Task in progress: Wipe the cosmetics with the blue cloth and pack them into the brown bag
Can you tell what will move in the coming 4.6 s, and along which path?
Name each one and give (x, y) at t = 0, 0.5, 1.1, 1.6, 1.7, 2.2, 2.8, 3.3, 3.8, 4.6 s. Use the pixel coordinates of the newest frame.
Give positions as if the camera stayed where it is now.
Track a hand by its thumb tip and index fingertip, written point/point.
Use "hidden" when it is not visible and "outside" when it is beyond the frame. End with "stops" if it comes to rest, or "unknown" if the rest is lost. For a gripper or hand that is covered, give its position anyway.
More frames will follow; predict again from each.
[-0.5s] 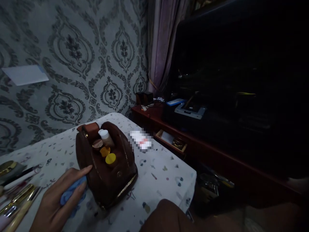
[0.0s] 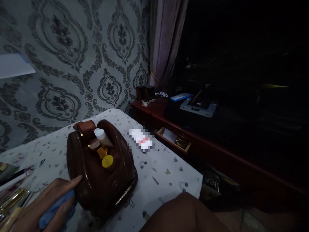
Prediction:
blue cloth: (57, 210) (36, 210) outside outside outside outside outside outside outside outside
slim beige tube with silver cap: (14, 213) (14, 213) (14, 213) (14, 213) (14, 213) (14, 213) (42, 221) (46, 205) (30, 206) (30, 206)
left hand: (68, 199)/(79, 176) (48, 199)/(55, 189) outside outside outside outside outside/(16, 222) outside/(14, 226) outside/(24, 230) outside

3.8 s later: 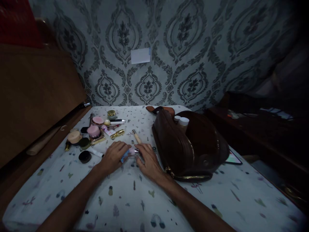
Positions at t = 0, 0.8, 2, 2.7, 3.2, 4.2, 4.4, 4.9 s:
blue cloth: (125, 155) (123, 146) hidden (133, 161) (122, 148) hidden hidden (127, 152)
pink tube with silver cap: (130, 153) (129, 155) (124, 155) (127, 155) (128, 155) (125, 156) (126, 155) (135, 154)
left hand: (129, 153)/(132, 149) (126, 145)/(122, 145) (119, 143)/(115, 146) (137, 158)/(133, 153) (125, 148)/(122, 149) (124, 146)/(122, 152) (124, 145)/(123, 151) (133, 158)/(134, 148)
right hand: (138, 157)/(133, 146) (136, 159)/(134, 153) (134, 162)/(134, 154) (132, 162)/(134, 156) (136, 157)/(137, 150) (136, 157)/(136, 150) (137, 155)/(138, 145) (142, 148)/(142, 147)

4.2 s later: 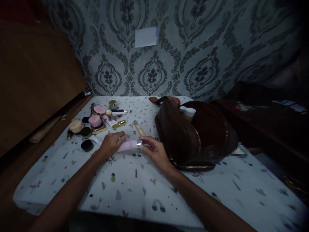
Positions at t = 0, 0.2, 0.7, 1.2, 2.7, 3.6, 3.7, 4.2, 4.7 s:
blue cloth: hidden hidden (129, 142) (133, 141) (128, 138) (132, 144) (129, 140) (137, 163) (129, 147)
pink tube with silver cap: (128, 146) (129, 145) (137, 144) (143, 137) (142, 156) (147, 157) (147, 156) (148, 149) (147, 154)
left hand: (126, 136)/(125, 142) (126, 135)/(125, 141) (136, 147)/(137, 138) (140, 144)/(136, 138) (131, 137)/(132, 134) (133, 142)/(135, 139) (130, 139)/(132, 135) (144, 161)/(143, 156) (131, 139)/(129, 137)
right hand: (139, 146)/(139, 140) (140, 144)/(141, 135) (146, 138)/(145, 137) (145, 139)/(145, 133) (141, 141)/(139, 141) (141, 142)/(139, 141) (141, 143)/(139, 141) (148, 137)/(146, 136) (143, 141)/(141, 143)

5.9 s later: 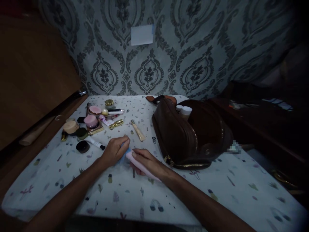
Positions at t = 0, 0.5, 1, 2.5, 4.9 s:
blue cloth: (127, 153) (122, 156) (122, 153) (124, 140) hidden
pink tube with silver cap: (141, 166) (139, 165) (140, 170) (133, 164) (133, 150)
left hand: (130, 141)/(124, 150) (129, 140)/(125, 149) (126, 139)/(125, 147) (121, 130)/(126, 128) unknown
right hand: (130, 152)/(131, 160) (128, 163)/(131, 150) (133, 152)/(128, 154) (135, 157)/(128, 151) (136, 165)/(134, 150)

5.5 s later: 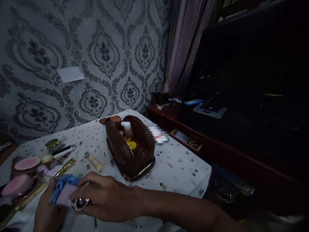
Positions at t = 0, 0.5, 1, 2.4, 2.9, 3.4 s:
blue cloth: hidden hidden hidden (118, 124) (89, 163) (80, 190)
pink tube with silver cap: (68, 196) (81, 172) (97, 144) (129, 118) (126, 122) (124, 126)
right hand: (71, 217)/(70, 203) (96, 183)/(85, 182) (110, 139)/(107, 126) (130, 131)/(128, 125) (129, 133)/(129, 125) (122, 133)/(124, 123)

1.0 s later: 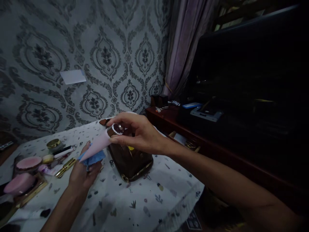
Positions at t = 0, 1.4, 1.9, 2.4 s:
blue cloth: hidden (118, 125) (89, 162) (80, 188)
pink tube with silver cap: (99, 143) (129, 120) (126, 124) (123, 127)
right hand: (111, 139)/(108, 127) (129, 132)/(128, 127) (128, 134)/(129, 127) (121, 135)/(124, 125)

